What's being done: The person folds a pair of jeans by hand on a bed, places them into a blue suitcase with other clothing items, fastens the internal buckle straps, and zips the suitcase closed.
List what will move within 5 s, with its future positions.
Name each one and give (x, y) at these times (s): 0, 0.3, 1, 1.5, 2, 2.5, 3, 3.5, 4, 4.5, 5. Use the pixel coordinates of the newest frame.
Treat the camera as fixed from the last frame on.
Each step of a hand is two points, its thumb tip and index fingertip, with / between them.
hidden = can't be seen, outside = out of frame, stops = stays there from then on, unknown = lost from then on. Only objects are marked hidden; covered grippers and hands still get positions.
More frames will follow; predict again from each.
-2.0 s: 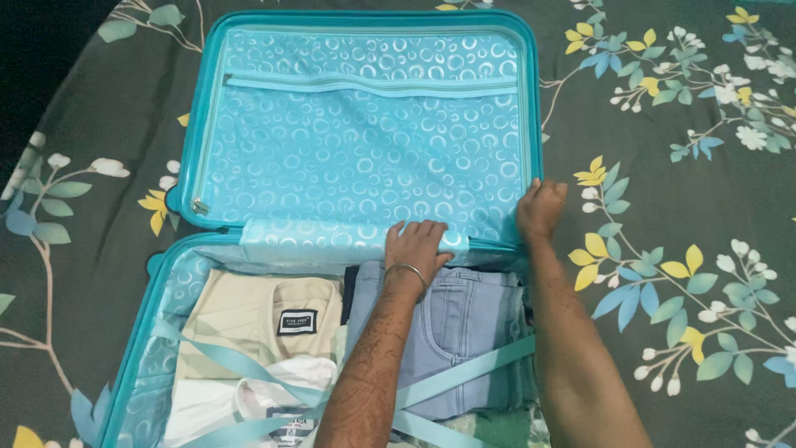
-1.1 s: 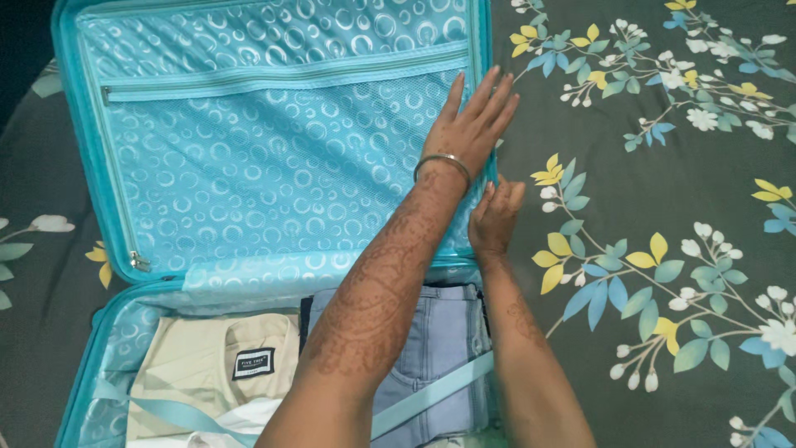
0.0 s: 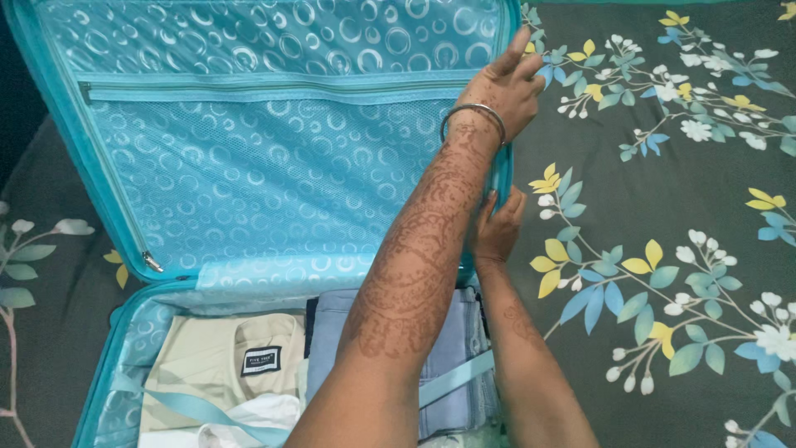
turquoise hard-shell suitcase: (296, 249) (298, 247) (300, 239) (302, 233) (304, 228) (291, 230) (296, 236) (308, 263) (296, 284) (296, 315) (301, 380)
left hand: (496, 111)/(509, 101) (517, 133)/(524, 119) (521, 109)/(541, 86) (433, 24)/(437, 17) (442, 31)/(447, 4) (396, 50)/(427, 8) (277, 99)/(252, 7) (299, 147)/(271, 53) (280, 210)/(277, 108) (291, 284)/(290, 154) (308, 420)/(321, 315)
right hand: (493, 191)/(506, 185) (493, 168)/(517, 153) (503, 164)/(514, 152) (509, 166)/(520, 161) (489, 69)/outside (492, 78)/(462, 21) (418, 106)/(442, 18) (369, 160)/(332, 34) (380, 204)/(336, 72) (383, 277)/(338, 145) (399, 403)/(350, 330)

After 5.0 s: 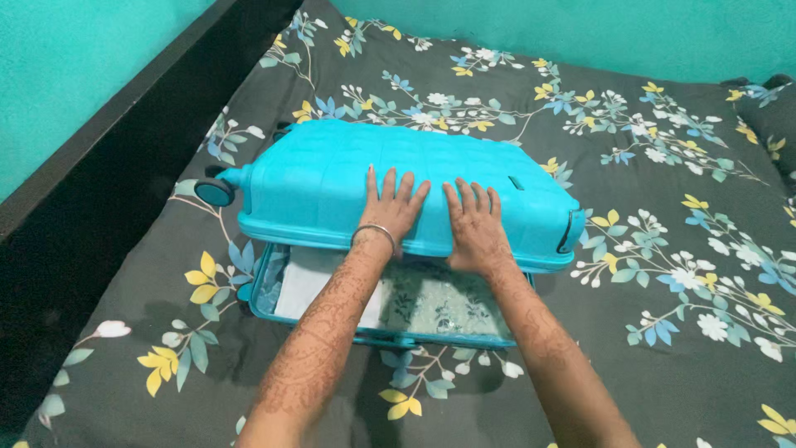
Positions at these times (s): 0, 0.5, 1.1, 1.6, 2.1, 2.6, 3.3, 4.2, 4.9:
turquoise hard-shell suitcase: (404, 218) (390, 247) (387, 270) (390, 276) (390, 275) (391, 273) (390, 268) (378, 264) (378, 283)
left hand: (393, 255)/(429, 181) (373, 310)/(397, 279) (369, 354)/(388, 333) (361, 363)/(389, 341) (361, 365)/(390, 339) (368, 392)/(388, 339) (394, 362)/(390, 321) (425, 336)/(411, 295) (507, 336)/(499, 298)
right hand: (457, 253)/(448, 184) (427, 329)/(415, 283) (420, 369)/(407, 337) (417, 381)/(406, 345) (418, 389)/(408, 343) (393, 385)/(408, 345) (395, 353)/(411, 305) (433, 337)/(448, 300) (519, 327)/(531, 296)

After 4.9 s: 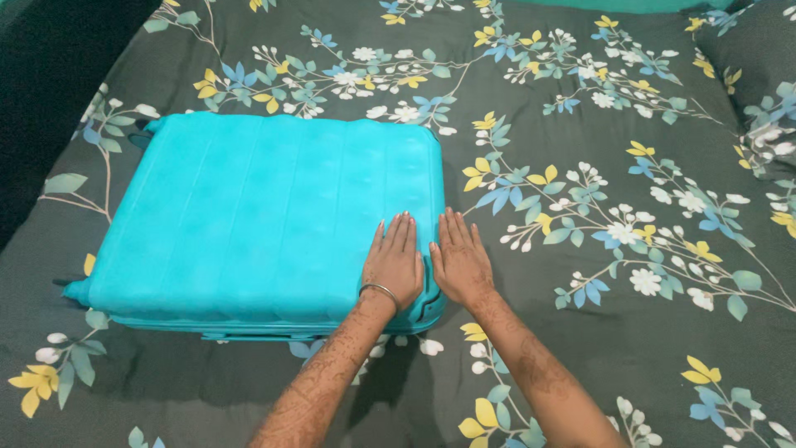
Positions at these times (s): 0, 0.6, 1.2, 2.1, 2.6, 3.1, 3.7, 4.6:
turquoise hard-shell suitcase: (280, 220) (280, 210) (294, 217) (305, 212) (301, 218) (305, 218) (310, 210) (309, 200)
left hand: (418, 255)/(409, 219) (432, 211)/(423, 180) (440, 153)/(431, 128) (430, 129)/(420, 130) (427, 122)/(417, 134) (431, 122)/(421, 133) (429, 120)/(425, 131) (429, 122)/(418, 130)
right hand: (433, 245)/(445, 214) (438, 203)/(452, 180) (443, 158)/(454, 142) (440, 145)/(430, 154) (435, 161)/(427, 172) (426, 161)/(419, 168) (425, 149)/(417, 154) (447, 154)/(439, 152)

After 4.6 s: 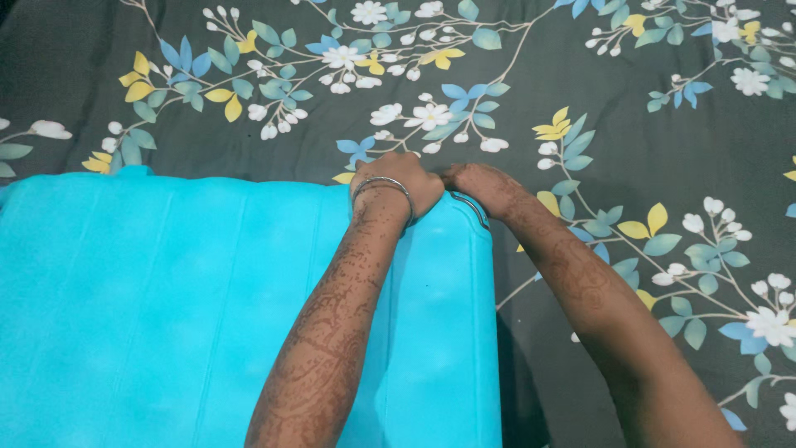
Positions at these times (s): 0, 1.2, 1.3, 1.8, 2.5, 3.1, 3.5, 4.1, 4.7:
turquoise hard-shell suitcase: (243, 330) (241, 338) (240, 338) (241, 337) (240, 337) (236, 337) (223, 340) (227, 344) (225, 348)
left hand: (426, 182)/(408, 181) (424, 190)/(403, 189) (425, 189)/(403, 188) (425, 188)/(404, 188) (424, 189)/(404, 184) (452, 174)/(418, 192) (472, 255)/(447, 207) (472, 254)/(456, 219) (470, 236)/(454, 223)
right hand: (454, 199)/(442, 191) (464, 210)/(450, 195) (467, 211)/(451, 194) (474, 220)/(454, 195) (476, 220)/(459, 197) (462, 208)/(455, 196) (459, 223)/(444, 202) (473, 237)/(447, 212) (468, 245)/(454, 220)

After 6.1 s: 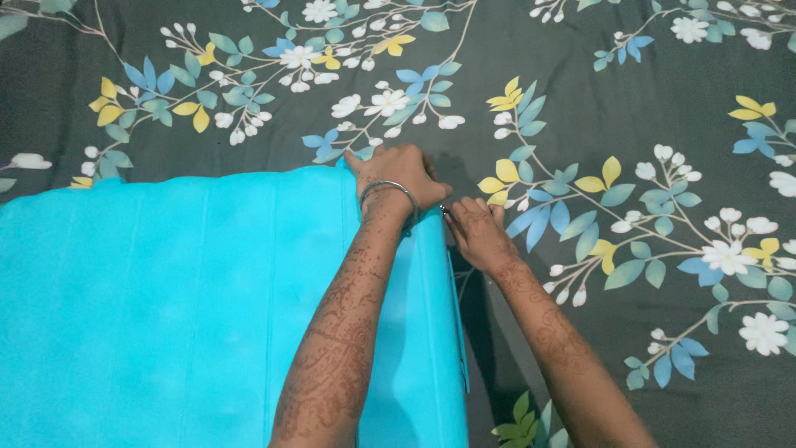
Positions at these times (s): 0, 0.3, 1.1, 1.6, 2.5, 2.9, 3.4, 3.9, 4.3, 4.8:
turquoise hard-shell suitcase: (224, 326) (225, 326) (224, 321) (224, 319) (226, 325) (225, 336) (270, 312) (299, 290) (305, 277) (304, 278)
left hand: (441, 198)/(428, 185) (441, 197)/(429, 184) (439, 193)/(427, 182) (442, 190)/(429, 181) (439, 164)/(431, 140) (391, 211)/(369, 167) (351, 265)/(322, 222) (346, 278)/(307, 234) (336, 288)/(296, 246) (326, 304)/(282, 268)
right hand: (447, 220)/(452, 217) (448, 224)/(450, 217) (447, 236)/(447, 229) (449, 240)/(448, 226) (432, 220)/(453, 188) (402, 231)/(434, 193) (378, 256)/(408, 211) (360, 273)/(386, 224) (356, 276)/(381, 226) (352, 282)/(369, 229)

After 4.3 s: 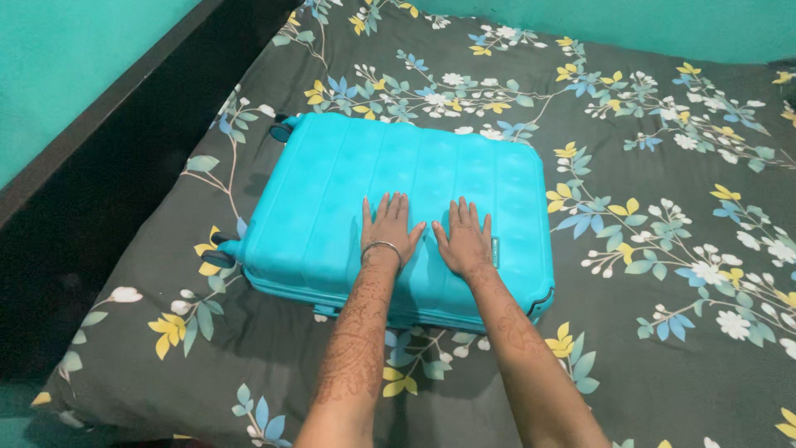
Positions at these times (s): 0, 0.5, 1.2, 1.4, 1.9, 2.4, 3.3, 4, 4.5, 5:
turquoise hard-shell suitcase: (400, 218) (401, 216) (416, 217) (427, 221) (427, 212) (413, 197) (454, 199) (452, 197) (464, 209) (469, 213)
left hand: (423, 224)/(402, 194) (415, 232)/(391, 205) (393, 220)/(371, 191) (383, 218)/(363, 187) (371, 213)/(350, 185) (327, 193)/(309, 168) (323, 182)/(313, 164) (337, 187)/(334, 170) (348, 196)/(353, 177) (379, 189)/(385, 180)
right hand: (434, 226)/(456, 201) (431, 227)/(448, 200) (412, 220)/(434, 195) (408, 219)/(431, 194) (397, 213)/(419, 186) (358, 196)/(380, 170) (343, 165)/(367, 140) (350, 157)/(368, 118) (355, 152)/(361, 140) (345, 143)/(353, 133)

